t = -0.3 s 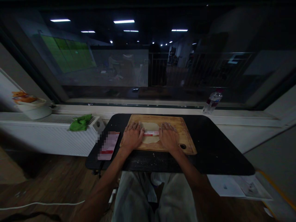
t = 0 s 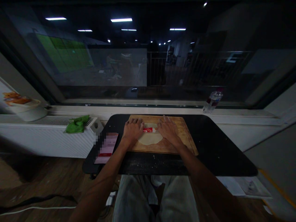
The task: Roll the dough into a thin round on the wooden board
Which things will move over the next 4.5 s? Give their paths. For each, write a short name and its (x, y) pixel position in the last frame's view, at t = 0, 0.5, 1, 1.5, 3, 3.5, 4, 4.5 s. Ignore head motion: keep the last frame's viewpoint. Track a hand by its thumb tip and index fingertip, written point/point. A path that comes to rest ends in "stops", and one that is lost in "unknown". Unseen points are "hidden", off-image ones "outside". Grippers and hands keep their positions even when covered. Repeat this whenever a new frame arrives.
left hand: (142, 123)/(142, 120) (144, 120)/(143, 121) (141, 130)/(141, 126) (142, 130)/(141, 126) (144, 128)/(143, 124) (144, 120)/(142, 118) (144, 126)/(142, 124) (145, 134)/(143, 128)
right hand: (159, 122)/(159, 120) (155, 118)/(156, 115) (160, 129)/(160, 124) (159, 129)/(160, 125) (159, 127)/(159, 123) (156, 118)/(156, 115) (155, 122)/(156, 118) (161, 129)/(162, 126)

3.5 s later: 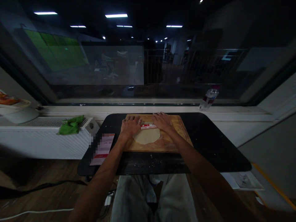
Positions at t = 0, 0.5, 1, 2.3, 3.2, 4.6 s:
wooden rolling pin with red and white label: (148, 126) (148, 129) (151, 133) (149, 133) (152, 132) (151, 129)
left hand: (141, 119)/(139, 117) (141, 125)/(139, 123) (142, 134)/(140, 127) (138, 130)/(139, 126) (145, 139)/(144, 132) (146, 131)/(145, 126)
right hand: (153, 117)/(153, 114) (152, 121)/(153, 117) (159, 128)/(159, 125) (159, 129)/(159, 123) (159, 123)/(157, 123) unknown

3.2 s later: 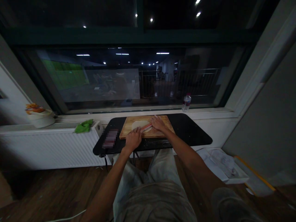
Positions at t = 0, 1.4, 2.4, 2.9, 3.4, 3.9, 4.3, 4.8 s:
left hand: (141, 131)/(140, 127) (142, 127)/(141, 124) (143, 126)/(140, 124) (140, 127)/(140, 124) (139, 125)/(138, 126) stops

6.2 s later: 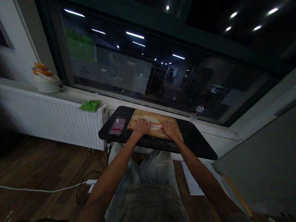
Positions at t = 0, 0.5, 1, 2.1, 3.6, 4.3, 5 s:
wooden rolling pin with red and white label: (156, 125) (156, 130) (155, 126) (155, 129) (162, 117) stops
left hand: (149, 121)/(144, 123) (148, 121)/(145, 123) (149, 122)/(146, 121) (147, 123)/(146, 124) (154, 131)/(153, 124) (158, 131)/(156, 125) (153, 130)/(153, 123)
right hand: (164, 124)/(163, 123) (165, 134)/(167, 129) (163, 121)/(163, 119) (164, 130)/(163, 125) (168, 124)/(167, 122) stops

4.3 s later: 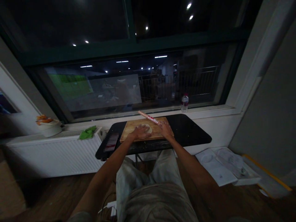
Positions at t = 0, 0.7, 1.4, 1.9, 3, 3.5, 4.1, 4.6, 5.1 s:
wooden rolling pin with red and white label: (152, 120) (151, 120) (145, 125) (146, 122) (147, 127) (147, 129) (148, 127) (149, 127) (150, 129)
left hand: (151, 134)/(149, 128) (147, 134)/(146, 128) (138, 137)/(140, 135) (144, 134)/(147, 132) (141, 128)/(141, 126) (140, 136)/(142, 126) (142, 128)/(142, 127) (142, 127)/(141, 127) (141, 128)/(141, 128)
right hand: (159, 123)/(158, 122) (159, 123)/(158, 122) (154, 126)/(152, 124) (155, 123)/(153, 121) (153, 128)/(152, 126) (155, 132)/(151, 126) (154, 124)/(152, 123) (153, 123)/(152, 122) unknown

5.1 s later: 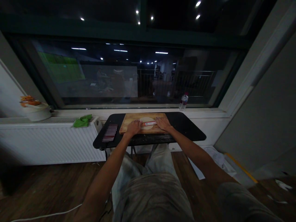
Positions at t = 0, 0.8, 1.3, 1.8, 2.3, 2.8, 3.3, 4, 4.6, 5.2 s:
left hand: (141, 121)/(140, 122) (143, 125)/(143, 123) (142, 123)/(141, 122) (141, 124)/(141, 126) (142, 124)/(142, 124) (142, 122)/(143, 122) (144, 122)/(146, 119) (139, 125)/(139, 124) stops

